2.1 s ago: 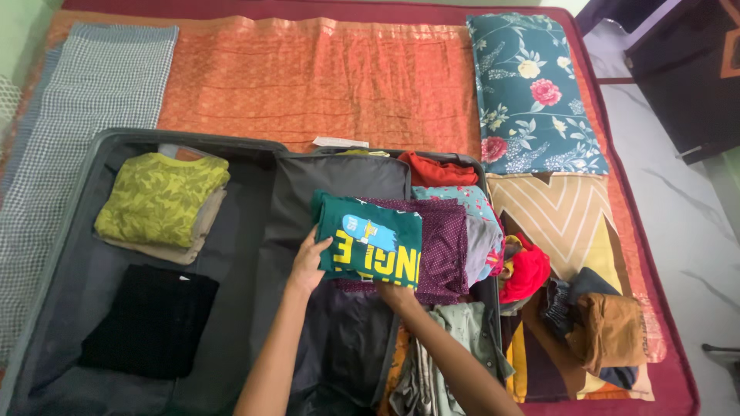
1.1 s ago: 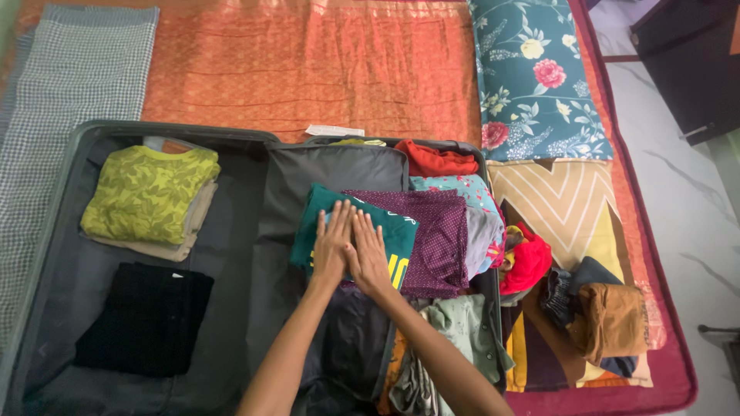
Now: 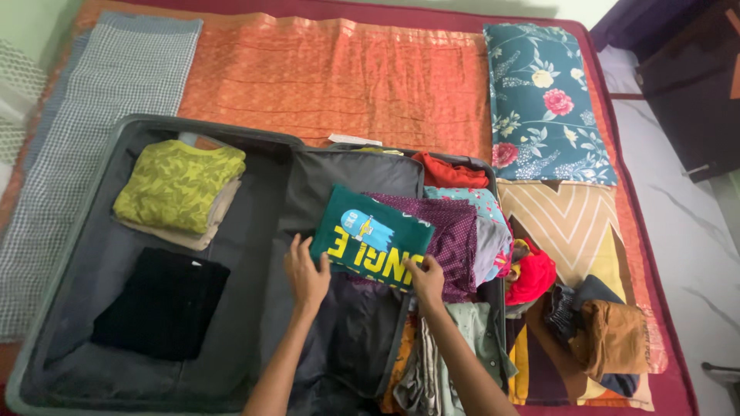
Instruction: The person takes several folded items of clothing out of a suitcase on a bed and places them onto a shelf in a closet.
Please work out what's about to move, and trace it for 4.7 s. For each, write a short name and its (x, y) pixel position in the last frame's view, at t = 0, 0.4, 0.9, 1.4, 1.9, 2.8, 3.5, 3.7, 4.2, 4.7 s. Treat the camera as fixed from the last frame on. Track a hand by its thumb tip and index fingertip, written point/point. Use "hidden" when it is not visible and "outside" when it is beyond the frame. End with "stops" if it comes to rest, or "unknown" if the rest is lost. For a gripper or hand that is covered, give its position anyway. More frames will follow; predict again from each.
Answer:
dark green JUNGLE T-shirt: (372, 239) (360, 237) (392, 281) (331, 268) (419, 221) (429, 242) (425, 237) stops
left hand: (324, 254)/(309, 238) (343, 249)/(308, 189) (364, 261)/(383, 265) (291, 246)/(312, 237) (375, 240)/(376, 230) (377, 262)/(367, 264) (344, 297)/(343, 297) (353, 295)/(351, 295) (333, 315)/(335, 315) (253, 350)/(260, 347)
right hand: (406, 261)/(413, 260) (378, 245)/(384, 235) (443, 211)/(419, 210) (427, 294)/(372, 282) (465, 228)/(476, 205) (463, 249)/(490, 225) (418, 267)/(434, 239) (417, 270)/(435, 240) (393, 309)/(407, 284) (328, 358)/(337, 338)

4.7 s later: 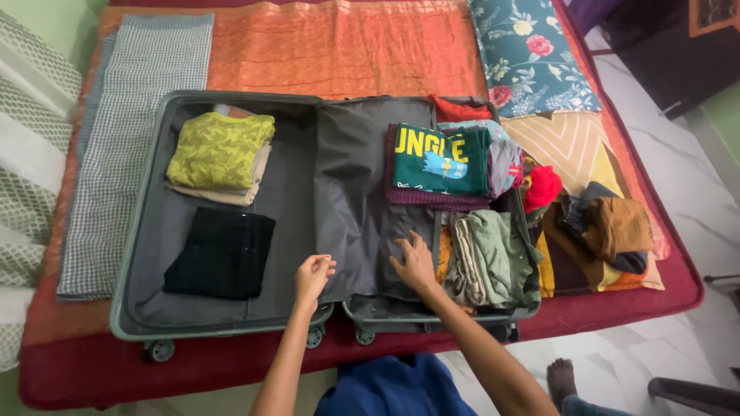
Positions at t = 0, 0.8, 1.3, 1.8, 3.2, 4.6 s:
dark green JUNGLE T-shirt: (441, 159) (448, 165) (509, 145) (482, 199) hidden hidden
purple dotted garment: (430, 198) (430, 198) (433, 141) (433, 136) outside hidden
left hand: (327, 259)/(330, 258) (342, 213)/(343, 213) (392, 160)/(381, 157) (403, 148)/(385, 154) outside outside
right hand: (392, 259)/(398, 240) (397, 171)/(423, 151) (536, 142)/(525, 136) (469, 214)/(466, 202) (31, 372)/(4, 394) outside

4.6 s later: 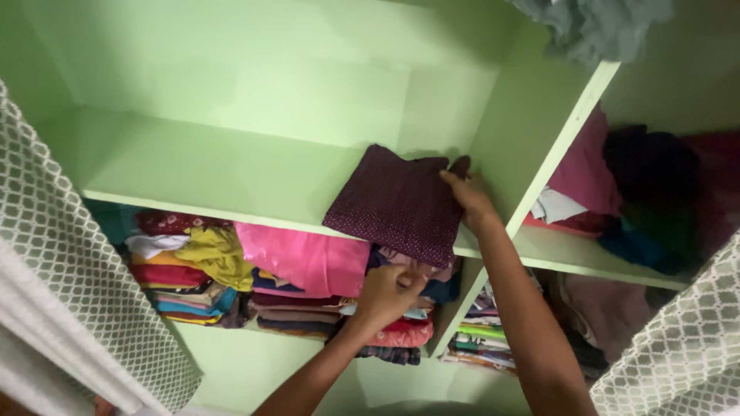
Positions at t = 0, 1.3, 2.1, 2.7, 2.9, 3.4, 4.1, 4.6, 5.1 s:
purple dotted garment: (399, 205) (424, 189) stops
left hand: (421, 269)/(415, 270) (404, 200)/(389, 175) (401, 199)/(385, 178) (396, 196)/(382, 174) (390, 190)/(377, 170) (395, 198)/(394, 189) (403, 203)/(397, 180) (397, 207)/(397, 187) (396, 207)/(394, 185)
right hand: (448, 169)/(452, 168) (400, 183)/(400, 166) (424, 155)/(453, 151) (396, 185)/(416, 171) (398, 194)/(412, 177) (398, 208)/(405, 193) (389, 229)/(405, 208) (400, 200)/(409, 185) (401, 184)/(412, 172)

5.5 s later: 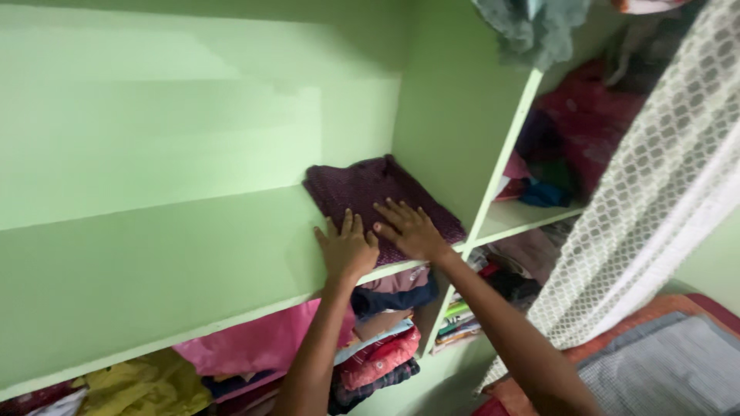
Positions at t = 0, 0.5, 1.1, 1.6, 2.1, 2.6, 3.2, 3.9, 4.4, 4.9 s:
left hand: (368, 233)/(355, 212) (431, 283)/(409, 260) outside outside outside outside outside outside outside outside
right hand: (380, 233)/(378, 207) (454, 323)/(460, 288) outside outside outside outside outside outside outside outside

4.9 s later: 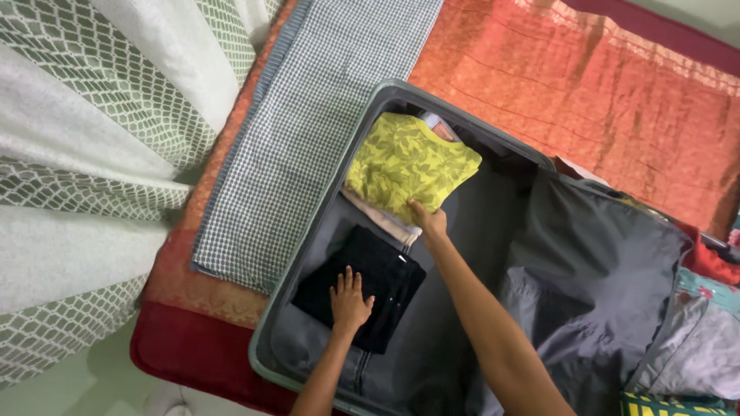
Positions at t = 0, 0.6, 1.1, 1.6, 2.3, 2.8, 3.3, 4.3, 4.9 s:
yellow-green leaf-print sweatshirt: (410, 168) (413, 309) outside outside outside outside outside outside (671, 308)
left hand: (372, 298)/(356, 272) (371, 273)/(394, 266) (494, 335)/(532, 334) (577, 406)/outside outside outside/(573, 400) outside/(592, 415) (573, 338)/(595, 324) (525, 261)/(519, 256)
right hand: (411, 202)/(418, 203) (462, 323)/(452, 303) outside outside outside outside outside outside outside/(712, 357)

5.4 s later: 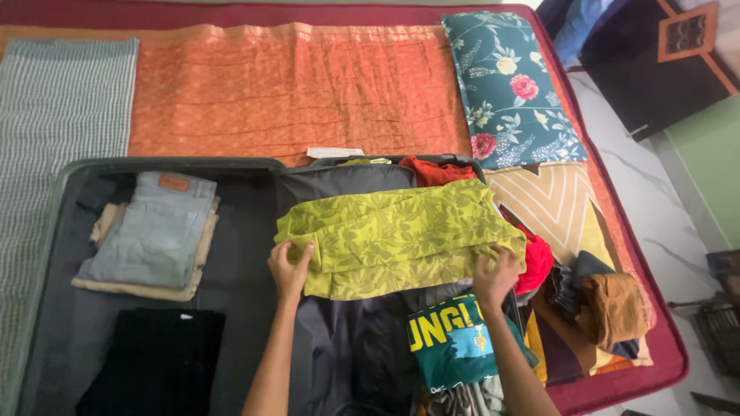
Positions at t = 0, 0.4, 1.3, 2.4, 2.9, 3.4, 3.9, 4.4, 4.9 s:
yellow-green leaf-print sweatshirt: (399, 240) (409, 240) (429, 256) (415, 267) (416, 262) (417, 260) (418, 271) (411, 278) (413, 269)
left hand: (308, 246)/(289, 242) (331, 229)/(318, 227) (468, 297)/(451, 279) (350, 353)/(351, 341) (329, 261)/(320, 246) (326, 252)/(316, 245) (346, 290)/(337, 276) (331, 260)/(308, 240) (312, 242)/(298, 224)
right hand: (483, 257)/(499, 247) (500, 238)/(499, 216) (450, 295)/(456, 262) (474, 289)/(480, 283) (461, 224)/(470, 221) (474, 219)/(477, 222) (491, 223)/(493, 223) (482, 233)/(494, 228) (481, 239)/(492, 230)

